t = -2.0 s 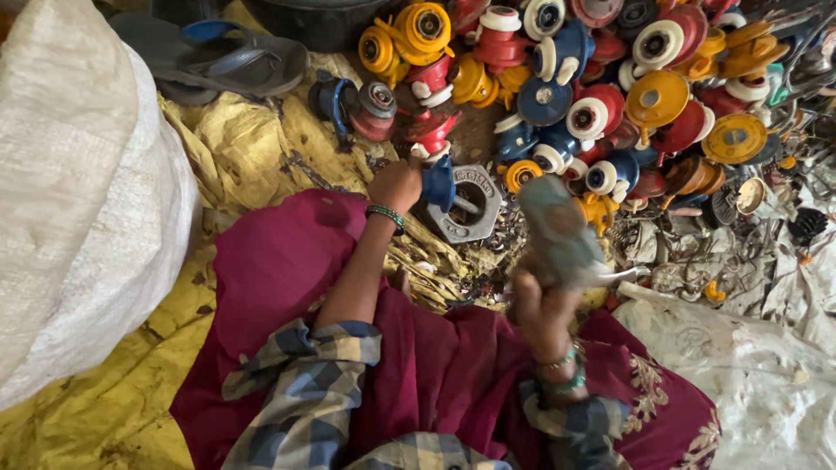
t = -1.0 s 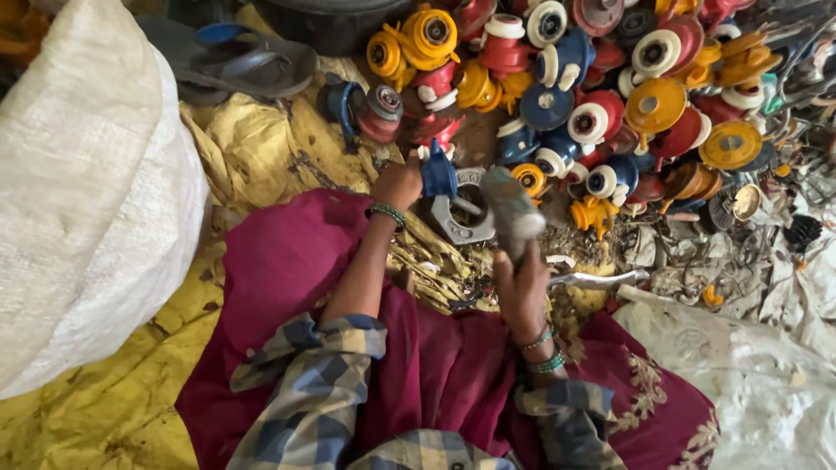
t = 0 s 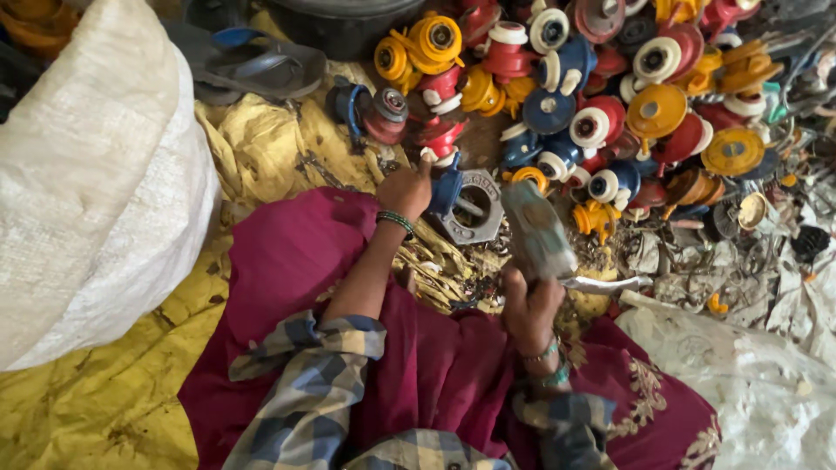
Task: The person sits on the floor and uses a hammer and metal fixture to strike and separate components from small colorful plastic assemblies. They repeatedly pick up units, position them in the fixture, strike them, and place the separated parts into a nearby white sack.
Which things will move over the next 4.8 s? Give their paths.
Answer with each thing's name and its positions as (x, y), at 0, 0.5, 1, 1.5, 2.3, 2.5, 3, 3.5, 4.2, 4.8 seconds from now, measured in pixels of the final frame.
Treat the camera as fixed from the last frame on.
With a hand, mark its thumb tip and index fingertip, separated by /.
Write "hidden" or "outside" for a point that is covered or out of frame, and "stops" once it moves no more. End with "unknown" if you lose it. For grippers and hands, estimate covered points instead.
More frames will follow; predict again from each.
wooden-handled hammer: (536, 240) (513, 220) (503, 219) (484, 217) (592, 231) (479, 221) (496, 229) (534, 246) (490, 224) (508, 226)
right hand: (516, 270)/(520, 260) (500, 256)/(504, 249) (496, 251)/(501, 259) (483, 247)/(489, 244) (552, 265)/(550, 252) (488, 254)/(491, 256) (493, 269)/(490, 257) (504, 269)/(502, 264) (485, 253)/(485, 261) (502, 260)/(501, 251)

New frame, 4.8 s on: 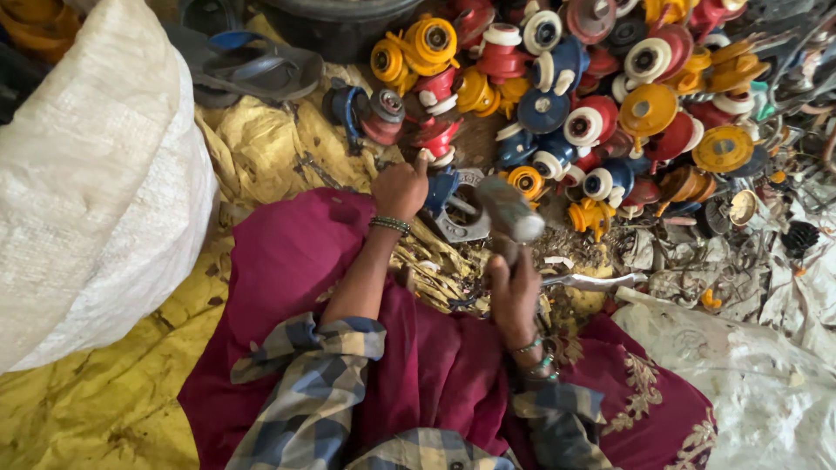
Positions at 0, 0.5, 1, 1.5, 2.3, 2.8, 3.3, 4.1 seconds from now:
wooden-handled hammer: (508, 225) (482, 224) (474, 227) (538, 228) hidden hidden (535, 253) (535, 253)
blue gas regulator body: (440, 189) (442, 190) (431, 183) (447, 183) (409, 143) (451, 147) (442, 143) (463, 201)
left hand: (427, 155)/(414, 185) (425, 157)/(409, 177) (418, 151)/(407, 180) (436, 158)/(431, 163) (385, 140)/(404, 159) (424, 130)/(435, 123) (418, 128)/(431, 138) (446, 204)/(448, 176)
right hand: (502, 258)/(501, 248) (481, 255)/(490, 248) (480, 249)/(489, 253) (527, 252)/(533, 261) (507, 197)/(508, 193) (476, 149)/(487, 152) (447, 119)/(462, 117) (505, 252)/(511, 235)

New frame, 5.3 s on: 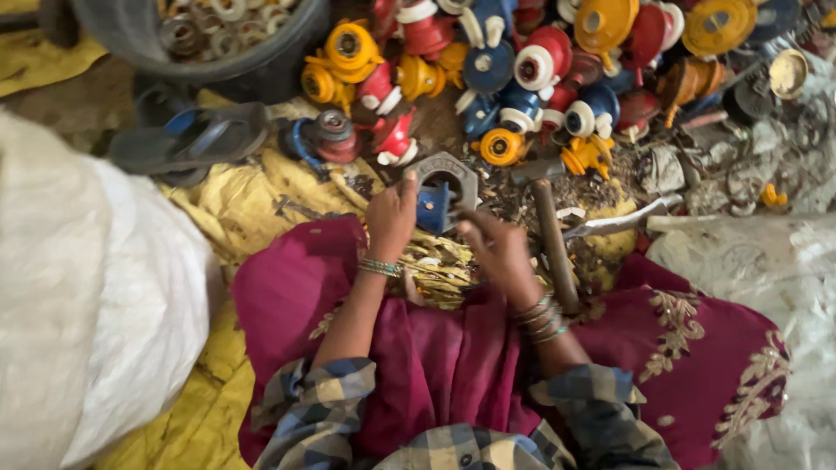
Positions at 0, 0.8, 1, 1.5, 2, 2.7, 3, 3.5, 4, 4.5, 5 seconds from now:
wooden-handled hammer: (546, 213) (543, 211) (541, 211) (538, 217) (517, 192) (536, 173) (465, 200) (460, 206) (445, 200) (499, 182) (540, 171)
blue gas regulator body: (432, 208) (415, 200) (415, 200) (410, 199) (410, 198) stops
left hand: (411, 177)/(413, 198) (390, 166)/(391, 194) (392, 167)/(392, 193) (393, 168)/(387, 185) (390, 166)/(387, 193) (385, 160)/(389, 188) (386, 167)/(385, 174) (385, 161)/(386, 188) (388, 163)/(388, 185) (388, 166)/(386, 181) (386, 159)/(387, 182)
right hand: (467, 225)/(469, 206) (538, 228)/(557, 229) (539, 223)/(549, 229) (532, 219)/(526, 225) (502, 247)/(516, 229) (489, 242)/(516, 218) (469, 253)/(482, 226) (468, 252)/(480, 234) (458, 245)/(470, 224) (469, 241)/(479, 224) (495, 239)/(515, 217)

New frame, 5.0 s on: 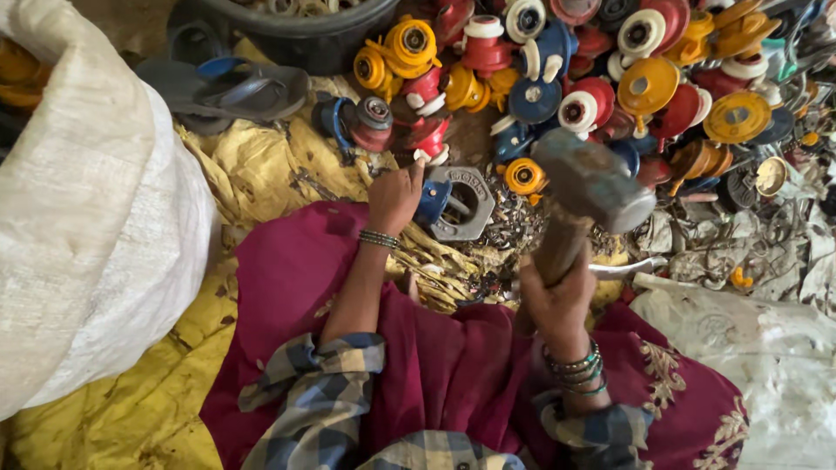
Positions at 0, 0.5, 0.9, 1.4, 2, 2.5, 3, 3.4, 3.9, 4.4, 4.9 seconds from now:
wooden-handled hammer: (579, 206) (590, 203) (510, 214) (482, 223) (472, 233) (548, 238) (552, 223) (504, 208) (483, 223) (479, 221) (466, 216)
left hand: (422, 162)/(413, 185) (420, 165)/(413, 182) (417, 167)/(408, 188) (419, 164)/(411, 185) (417, 158)/(407, 184) (411, 157)/(405, 184) (410, 160)/(404, 186) (412, 160)/(404, 187) (410, 161)/(402, 188) (407, 165)/(400, 189) (411, 178)/(403, 193)
right hand: (525, 260)/(548, 243) (533, 259)/(557, 233) (497, 265)/(512, 254) (479, 266)/(499, 251) (481, 279)/(497, 254) (511, 279)/(535, 258) (509, 272)/(535, 262) (488, 261)/(504, 252) (479, 266)/(496, 261) (475, 267)/(492, 252) (469, 263)/(482, 248)

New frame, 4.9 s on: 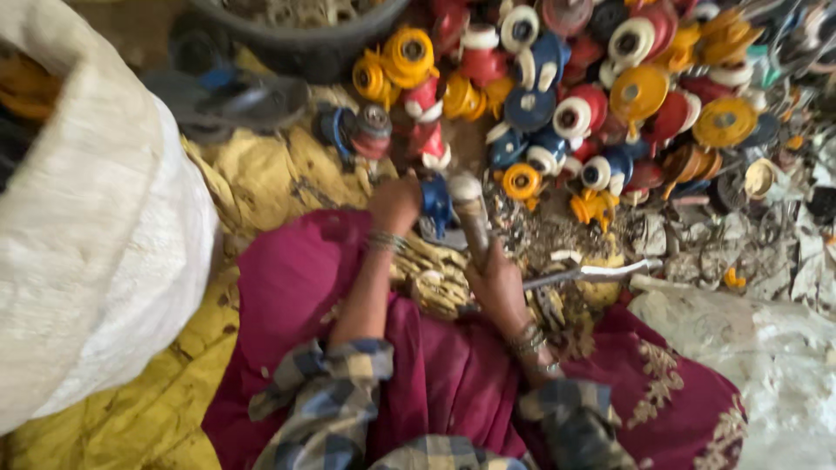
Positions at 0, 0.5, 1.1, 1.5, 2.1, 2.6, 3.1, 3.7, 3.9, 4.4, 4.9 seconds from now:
wooden-handled hammer: (472, 217) (533, 214) (473, 220) (540, 206) (529, 212) (561, 272) (542, 272) (572, 262) stops
blue gas regulator body: (435, 205) (434, 209) (429, 208) (428, 211) (428, 205) (449, 205) (458, 212) (485, 253) (486, 249) (477, 246) (473, 253)
left hand: (416, 178)/(408, 194) (414, 174)/(406, 197) (412, 178)/(403, 192) (414, 170)/(403, 192) (415, 170)/(407, 181) (421, 159)/(442, 173) (427, 170)/(441, 179) (489, 201)/(483, 234) (485, 198)/(483, 230) (475, 197)/(478, 232) (476, 206)/(475, 236)
right hand: (474, 264)/(487, 249) (499, 268)/(519, 249) (478, 272)/(497, 250) (512, 263)/(533, 250) (518, 253)/(530, 253) (553, 266)/(546, 269) (535, 262)/(567, 245) (510, 260)/(519, 248) (511, 261)/(521, 254) (499, 283)/(503, 271) (492, 295)/(494, 284)

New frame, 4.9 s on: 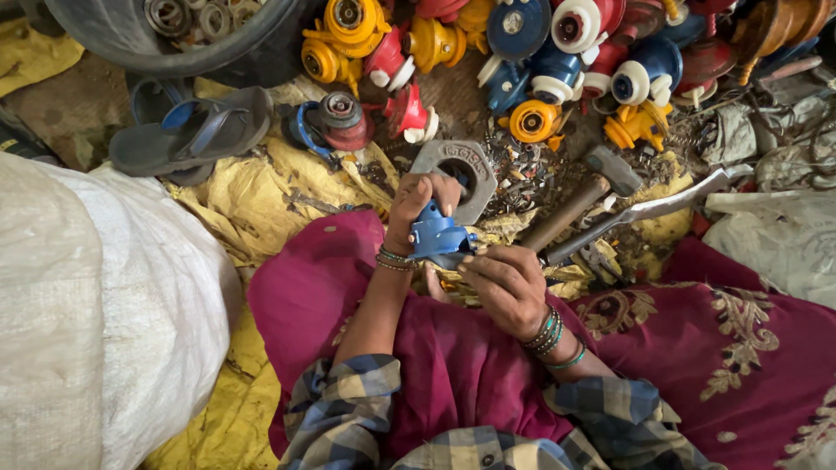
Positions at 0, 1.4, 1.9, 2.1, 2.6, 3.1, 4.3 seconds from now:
blue gas regulator body: (439, 236) (461, 226) (462, 226) (459, 224) (462, 226) (464, 224) (463, 234)
left hand: (426, 181)/(443, 210) (461, 171)/(464, 200) (463, 172)/(463, 199) (461, 171)/(463, 199) (463, 171)/(466, 200) (466, 167)/(469, 195) (474, 182)/(481, 179)
right hand: (474, 276)/(467, 269) (475, 235)/(480, 221) (474, 242)/(472, 233) (469, 241)/(472, 229) (471, 240)/(477, 230) (479, 234)/(485, 229) (484, 236)/(487, 231)

